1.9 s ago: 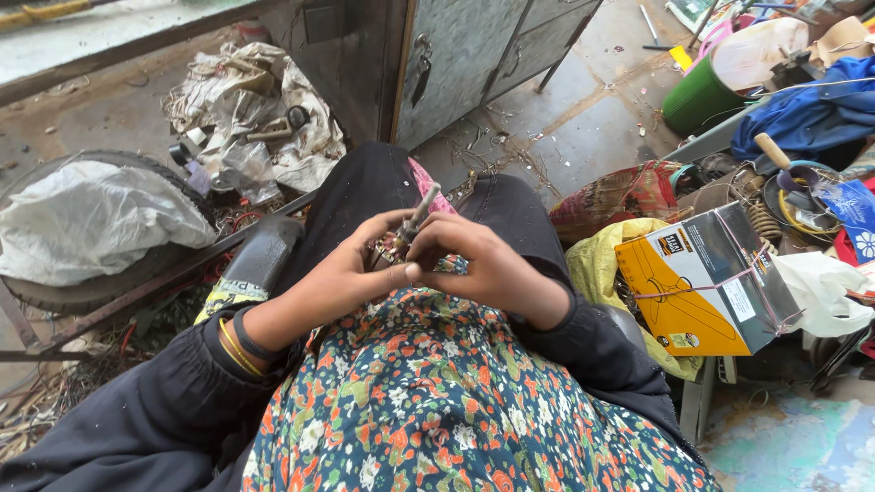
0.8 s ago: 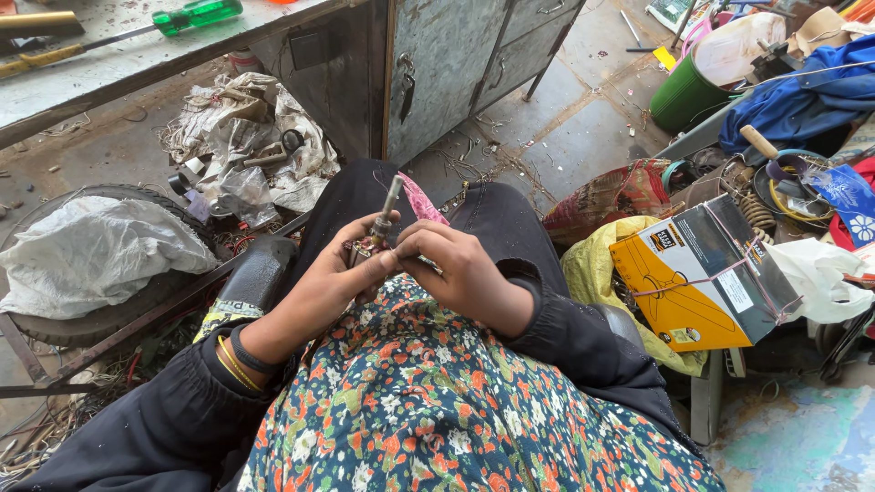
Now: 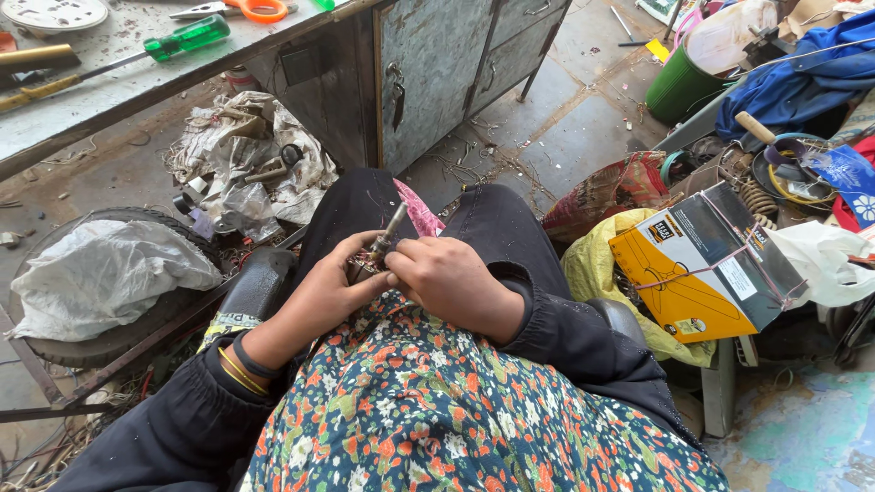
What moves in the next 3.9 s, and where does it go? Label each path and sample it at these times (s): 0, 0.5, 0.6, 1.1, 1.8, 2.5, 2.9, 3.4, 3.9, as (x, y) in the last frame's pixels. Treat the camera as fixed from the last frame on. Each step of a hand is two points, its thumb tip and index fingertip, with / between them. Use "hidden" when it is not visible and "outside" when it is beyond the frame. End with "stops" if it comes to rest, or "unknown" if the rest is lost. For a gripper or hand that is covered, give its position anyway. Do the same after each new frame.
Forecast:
small motor armature with metal shaft: (372, 258) (374, 261) (371, 254) (374, 255) (363, 247) (357, 253) (329, 286) (273, 291) (198, 320)
left hand: (393, 276)/(390, 237) (396, 285)/(389, 235) (398, 282)/(389, 229) (394, 249)/(397, 250) (372, 234)/(383, 234) (367, 246)/(372, 237) (340, 275)/(356, 269) (292, 283)/(299, 276) (165, 309)/(200, 304)
right hand: (393, 284)/(396, 270) (395, 282)/(402, 274) (396, 281)/(404, 273) (391, 281)/(398, 271) (391, 270)/(392, 262) (375, 279)/(381, 264) (366, 288)/(363, 281) (323, 294)/(315, 288) (262, 324)/(260, 316)

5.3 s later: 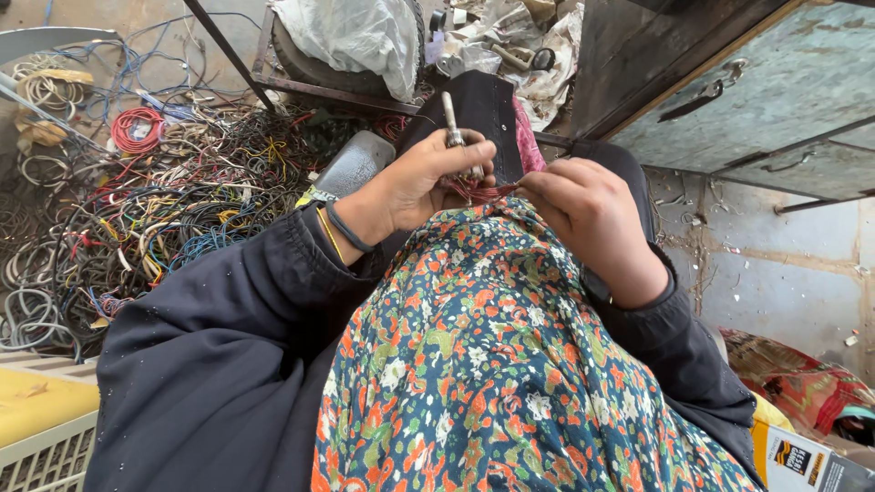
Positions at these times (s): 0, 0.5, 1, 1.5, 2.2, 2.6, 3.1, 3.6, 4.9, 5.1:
small motor armature with metal shaft: (462, 164) (475, 198) (477, 196) (480, 165) (486, 173) (491, 172) (475, 187) (491, 200) (474, 206) (479, 192)
bundle of reddish copper wire: (492, 191) (511, 201) (514, 194) (518, 188) (521, 200) (536, 169) (548, 185) (594, 182) (678, 123) (562, 185)
left hand: (485, 148)/(483, 150) (497, 196)/(501, 179) (496, 179)/(503, 181) (471, 134)/(499, 159) (479, 143)/(501, 167) (482, 143)/(505, 164) (493, 155)/(499, 164) (507, 237)/(517, 194) (495, 158)/(501, 193) (482, 146)/(499, 167)
right hand: (524, 195)/(526, 183) (524, 194)/(520, 182) (522, 207)/(498, 162) (540, 188)/(529, 174) (529, 193)/(518, 174) (537, 170)/(533, 162) (534, 179)/(533, 172) (575, 170)/(582, 164) (648, 117)/(634, 122) (525, 184)/(525, 165)

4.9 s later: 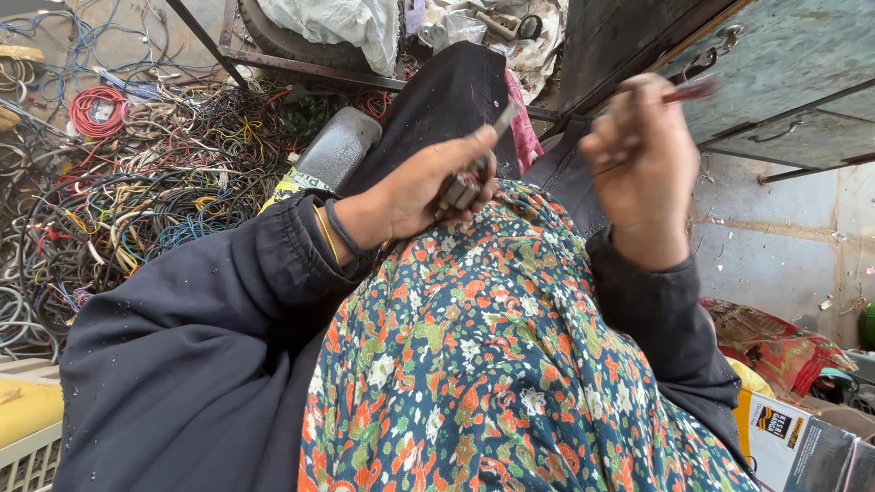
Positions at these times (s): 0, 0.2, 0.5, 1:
small motor armature with metal shaft: (462, 187) (467, 171) (475, 162) (465, 170)
bundle of reddish copper wire: (680, 94) (556, 162) (548, 165) (603, 106)
left hand: (484, 135)/(490, 173) (470, 121)/(488, 144) (494, 162)/(493, 144) (480, 138)/(481, 147)
right hand: (648, 88)/(632, 93) (516, 162)/(517, 141) (504, 167)/(505, 162) (572, 125)/(568, 129)

